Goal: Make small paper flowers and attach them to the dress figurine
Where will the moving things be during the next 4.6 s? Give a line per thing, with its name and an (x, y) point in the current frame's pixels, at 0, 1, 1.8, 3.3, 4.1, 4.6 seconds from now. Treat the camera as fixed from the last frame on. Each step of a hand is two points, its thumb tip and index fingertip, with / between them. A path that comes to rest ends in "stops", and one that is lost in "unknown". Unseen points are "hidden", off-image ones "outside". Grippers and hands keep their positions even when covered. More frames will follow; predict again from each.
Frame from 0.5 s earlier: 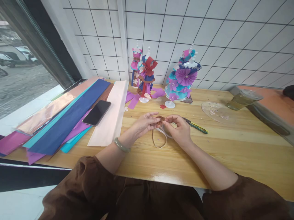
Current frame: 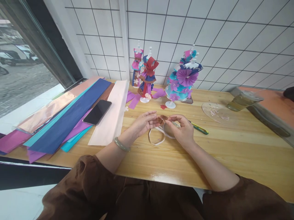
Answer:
left hand: (157, 116)/(158, 112) (159, 120)/(158, 112) (159, 117)/(161, 121) (162, 120)/(163, 121) (163, 123)/(163, 124) (164, 123)/(164, 124)
right hand: (168, 122)/(170, 118) (167, 123)/(168, 117) (169, 123)/(164, 121) (167, 123)/(166, 116) stops

